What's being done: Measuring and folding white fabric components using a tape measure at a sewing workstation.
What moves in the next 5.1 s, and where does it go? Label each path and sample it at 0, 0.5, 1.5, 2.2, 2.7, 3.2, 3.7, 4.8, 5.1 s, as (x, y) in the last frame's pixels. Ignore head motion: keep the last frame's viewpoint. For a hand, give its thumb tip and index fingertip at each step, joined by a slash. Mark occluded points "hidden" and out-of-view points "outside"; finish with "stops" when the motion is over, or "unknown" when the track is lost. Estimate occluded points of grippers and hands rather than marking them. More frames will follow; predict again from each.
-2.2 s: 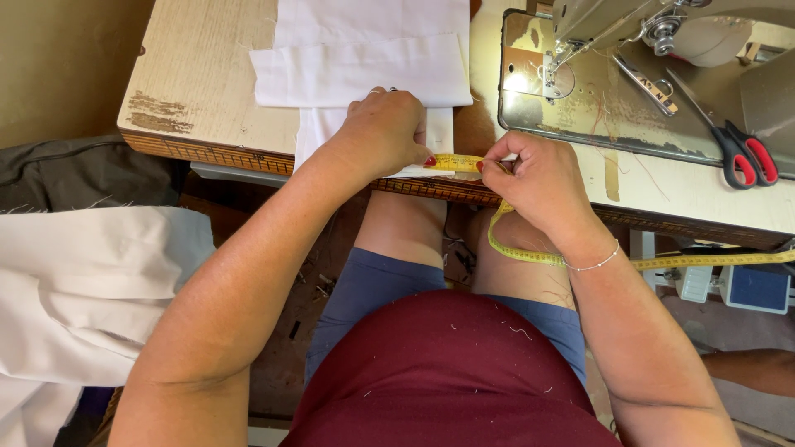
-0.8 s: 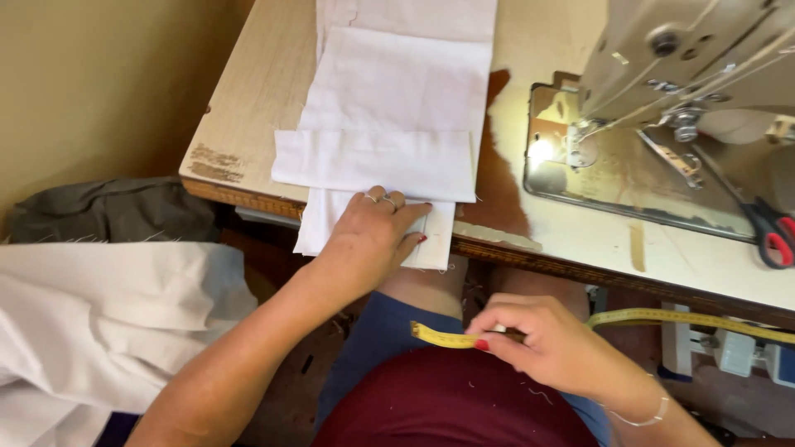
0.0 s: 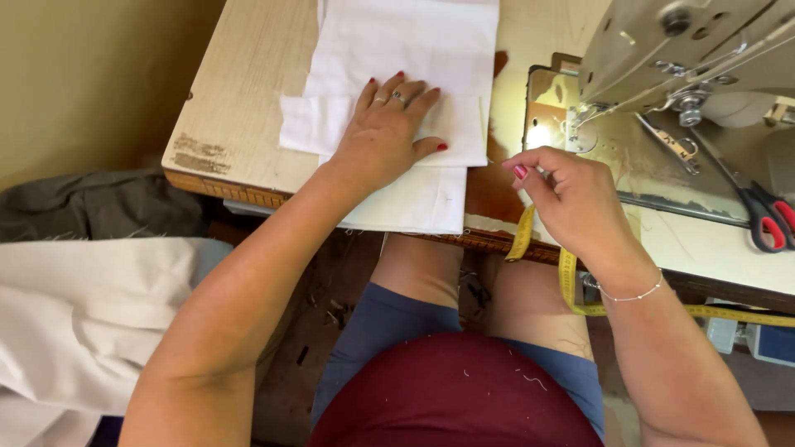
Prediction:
yellow tape measure: (568, 283) (554, 269) (713, 342) (713, 332) (571, 312) (500, 298) (582, 320) (495, 307) (486, 307)
white fabric garment: (404, 81) (409, 69) (409, 65) (412, 84) (402, 113) (421, 130) (417, 141) stops
left hand: (440, 142)/(434, 96) (437, 114)/(440, 100) (416, 102)/(426, 113) (359, 99)/(369, 105) (394, 191)/(389, 191) (422, 224)/(432, 205) (413, 215)/(431, 206) (417, 220)/(434, 208) (420, 217)/(434, 208)
right hand: (528, 175)/(506, 171) (509, 154)/(496, 126) (453, 121)/(444, 120) (474, 139)/(477, 130) (489, 235)/(487, 211) (480, 241)/(458, 219) (456, 241)/(442, 229) (454, 226)/(457, 223) (457, 240)/(453, 237)

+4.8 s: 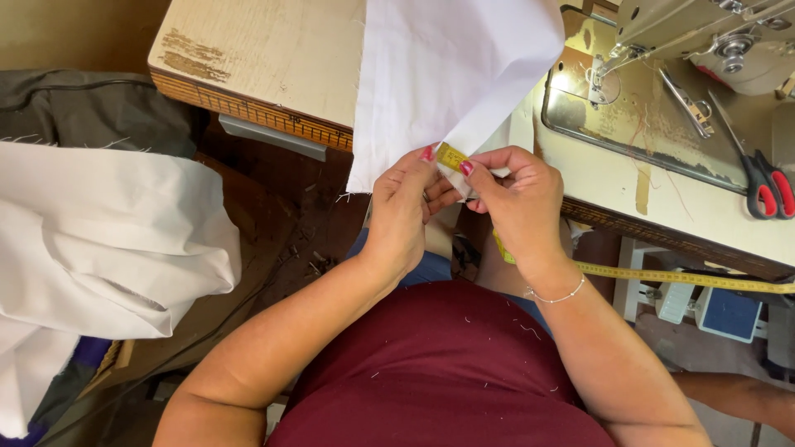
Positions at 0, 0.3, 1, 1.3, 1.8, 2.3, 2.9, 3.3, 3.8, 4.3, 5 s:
yellow tape measure: (506, 251) (495, 251) (495, 252) (495, 251) (494, 251) (491, 251) (501, 250) (494, 246) (497, 248) (492, 231) (495, 241)
white fabric garment: (447, 68) (444, 69) (445, 69) (445, 68) (445, 67) (447, 66) (449, 61) (450, 60) (450, 57) stops
left hand: (434, 154)/(452, 144) (437, 152)/(449, 146) (432, 147)/(451, 150) (433, 146)/(452, 150) (434, 148)/(451, 149) (436, 154)/(452, 151) (444, 160)/(453, 144) (447, 168)/(454, 144) (448, 175)/(452, 128) (445, 158)/(452, 146) (433, 147)/(446, 137)
right hand: (471, 165)/(473, 163) (473, 181)/(469, 176) (472, 182)/(467, 178) (474, 181)/(465, 175) (476, 184)/(467, 179) (461, 171)/(465, 175) (473, 158)/(474, 168) (472, 152)/(471, 165) (479, 152)/(477, 167) (456, 101)/(455, 119) (473, 126)/(469, 141)

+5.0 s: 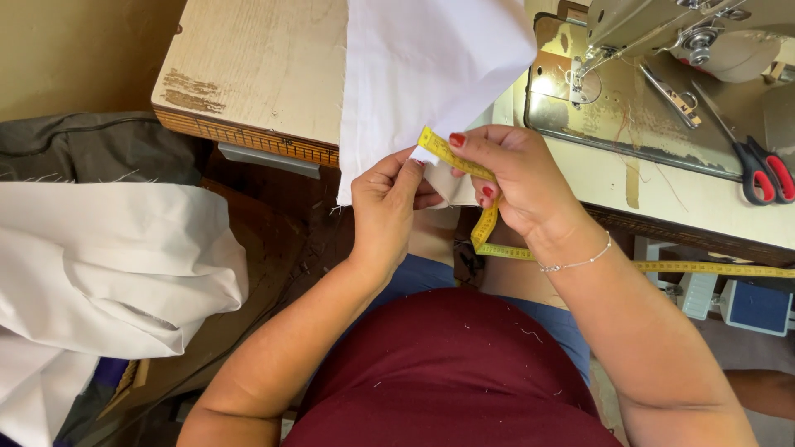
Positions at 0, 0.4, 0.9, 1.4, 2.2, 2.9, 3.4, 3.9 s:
yellow tape measure: (482, 246) (479, 249) (478, 247) (483, 251) (569, 263) (565, 263) (478, 249) (478, 250)
left hand: (416, 160)/(429, 150) (421, 165)/(432, 149) (424, 167)/(431, 150) (419, 161)/(427, 155) (429, 174)/(434, 154) (422, 162)/(436, 154) (416, 156)/(429, 155) (416, 155)/(429, 154)
right hand: (451, 138)/(451, 152) (448, 163)/(451, 175) (445, 162)/(447, 173) (479, 168)/(477, 171) (452, 172)/(445, 158) (451, 178)/(442, 166) (458, 185)/(454, 171) (458, 183)/(451, 168)

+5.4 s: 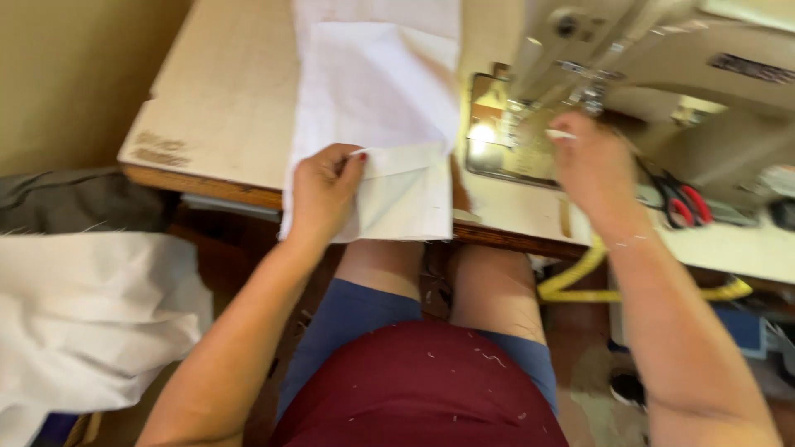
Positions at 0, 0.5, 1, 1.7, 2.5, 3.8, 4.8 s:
white fabric garment: (375, 106) (384, 96) (391, 96) (384, 97) (383, 89) (382, 87) (364, 98)
white tailor's chalk: (560, 134) (537, 145) stops
left hand: (359, 157)/(367, 157) (366, 140)/(375, 140) (371, 134)/(377, 135) (366, 135)/(373, 133) (365, 135)/(373, 134) (368, 132)/(373, 131) (381, 173)/(378, 150)
right hand: (566, 143)/(551, 130) (559, 159)/(557, 138) (566, 160)/(567, 148) stops

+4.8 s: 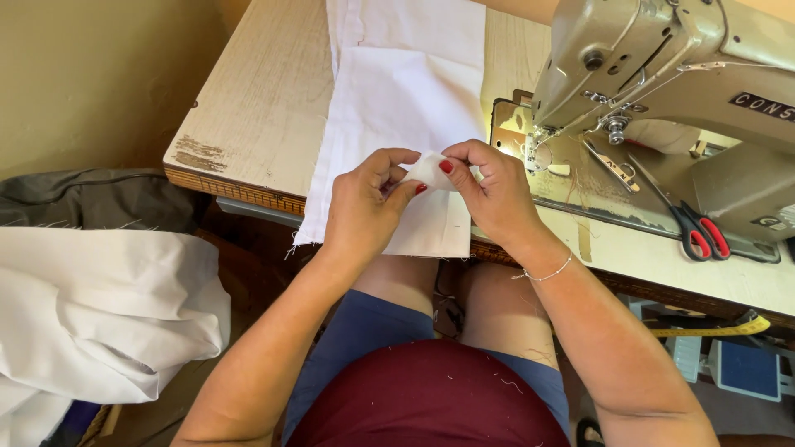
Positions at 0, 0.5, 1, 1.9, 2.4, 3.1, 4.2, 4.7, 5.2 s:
white fabric garment: (404, 112) (407, 114) (409, 109) (415, 113) (420, 107) (412, 109) (409, 119) (410, 113) (409, 111)
sewing pin: hidden hidden hidden hidden hidden hidden (474, 171) (425, 176) (421, 168)
left hand: (415, 183)/(413, 161) (425, 172)/(425, 167) (428, 183)/(426, 170) (414, 168)/(415, 169) (408, 172)/(407, 173) (416, 168)/(421, 176) (397, 164)/(401, 165) stops
right hand: (446, 158)/(443, 163) (443, 160)/(443, 166) (442, 157)/(442, 164) (457, 178)/(466, 160) (662, 165)/(668, 146) (690, 132)/(685, 137) (489, 170)/(487, 171) (445, 174)/(442, 175) (442, 169)/(438, 169)

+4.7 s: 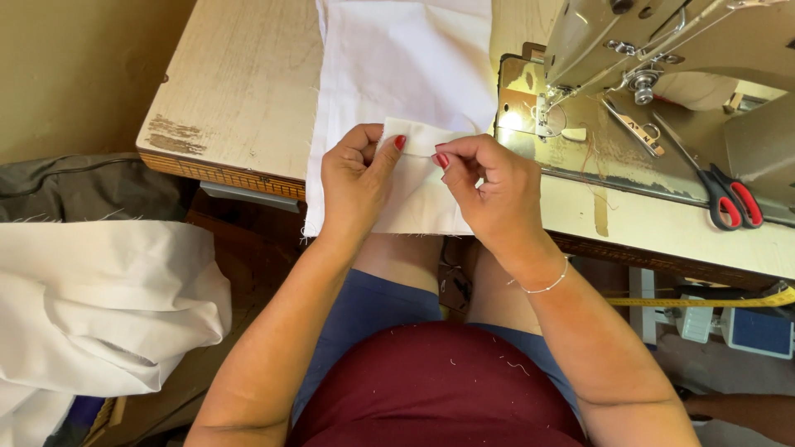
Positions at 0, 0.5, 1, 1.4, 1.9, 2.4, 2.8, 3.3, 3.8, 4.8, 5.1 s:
white fabric garment: (404, 81) (403, 79) (402, 78) (401, 78) (400, 84) (403, 79) (402, 65) (399, 61) (405, 63) (332, 71) (335, 71)
sewing pin: (422, 155) (419, 145) (421, 149) (425, 151) (426, 151) (427, 145) (389, 124) (383, 123) (397, 133) (198, 55) (200, 75)
left hand: (395, 143)/(398, 143) (397, 144)/(398, 144) (406, 149)/(401, 146) (405, 152)/(402, 150) (408, 156)/(413, 147) (404, 152)/(408, 144) (356, 137)/(357, 139) (352, 134)/(352, 134) (362, 142)/(365, 141) (179, 82)/(183, 88) (187, 104)/(182, 103)
right hand: (446, 152)/(442, 152) (442, 145)/(438, 145) (437, 148)/(436, 151) (443, 151)/(440, 153) (442, 141)/(436, 149) (459, 146)/(446, 138) (544, 128)/(524, 111) (504, 134)/(492, 108) (485, 152)/(483, 131) stops

